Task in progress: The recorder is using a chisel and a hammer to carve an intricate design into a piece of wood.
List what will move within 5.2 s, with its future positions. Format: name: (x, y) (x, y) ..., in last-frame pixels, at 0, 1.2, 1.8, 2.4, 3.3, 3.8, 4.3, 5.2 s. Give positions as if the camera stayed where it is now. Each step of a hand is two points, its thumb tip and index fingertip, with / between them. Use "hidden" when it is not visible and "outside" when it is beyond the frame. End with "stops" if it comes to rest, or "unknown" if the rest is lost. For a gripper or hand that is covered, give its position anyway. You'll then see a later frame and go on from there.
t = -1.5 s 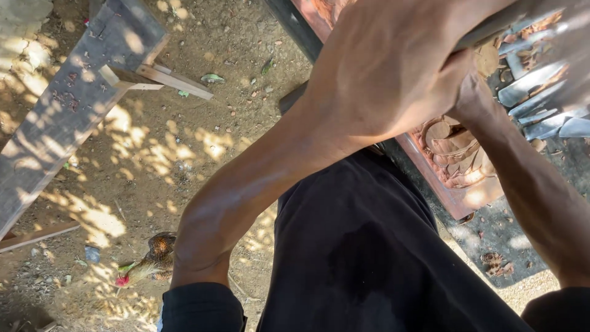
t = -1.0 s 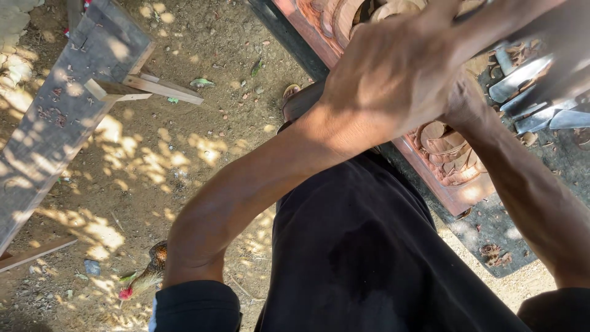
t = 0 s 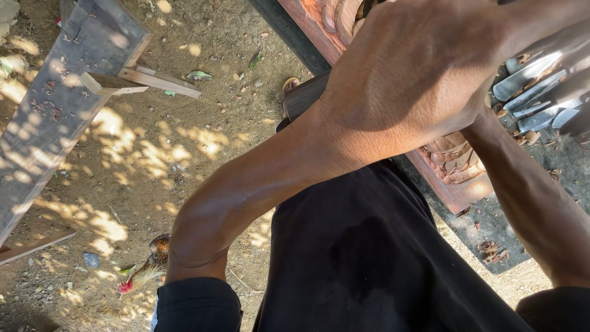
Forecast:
claw hammer with dark wooden handle: (461, 41) (447, 96) (449, 119) (462, 106) (451, 77) (441, 80) (469, 71) (428, 76)
left hand: (477, 46)/outside (400, 75)/(495, 46) (442, 117)/(510, 99) (446, 117)/(502, 73) (425, 79)/(477, 45) (434, 79)/(477, 33) (472, 84)/(477, 43) (411, 56)/(488, 36)
right hand: (416, 117)/(421, 93) (422, 85)/(428, 83) (416, 94)/(419, 82) (425, 90)/(426, 75) (431, 94)/(423, 77) (414, 88)/(408, 78) (410, 83)/(404, 71) (427, 86)/(424, 71)

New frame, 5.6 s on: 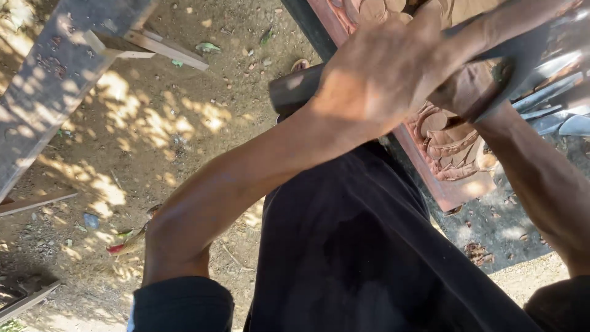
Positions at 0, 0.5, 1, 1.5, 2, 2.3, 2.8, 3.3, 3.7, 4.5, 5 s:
claw hammer with dark wooden handle: (433, 57) (392, 23) (440, 27) (383, 16) outside (406, 33) (440, 26) (446, 7) (457, 36) outside (424, 3)
left hand: (431, 27)/(507, 18) (405, 40)/outside (442, 15)/outside (419, 7)/outside outside (418, 37)/(509, 13) (482, 56)/(530, 9) outside (457, 30)/(530, 21) outside (465, 9)/(530, 12)
right hand: (436, 87)/(434, 76) (425, 84)/(433, 76) (409, 75)/(421, 50) (410, 84)/(424, 61) (408, 110)/(424, 92) (395, 118)/(415, 100) (383, 126)/(405, 110) (421, 97)/(427, 107) (391, 98)/(404, 104) (407, 88)/(421, 93) (411, 89)/(432, 94)

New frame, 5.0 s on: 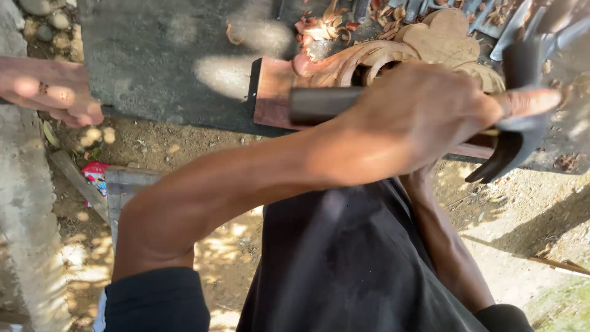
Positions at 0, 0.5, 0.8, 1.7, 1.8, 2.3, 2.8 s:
claw hammer with dark wooden handle: (442, 109) (484, 91) (495, 86) (469, 116) (466, 113) (360, 75) (336, 79)
carving chisel with wooden handle: hidden hidden hidden hidden hidden (527, 103) (548, 90)
left hand: (491, 111)/(541, 87) (515, 65)/(569, 38) outside (524, 139)/(500, 138) (508, 120)/(529, 120) (344, 100)/(371, 52) (332, 99)/(348, 54)
right hand: (425, 113)/(440, 101) (425, 118)/(440, 108) (423, 114)/(433, 103) (441, 105)/(435, 90) (448, 104)/(438, 90) (514, 96)/(538, 95) (531, 89)/(525, 99)

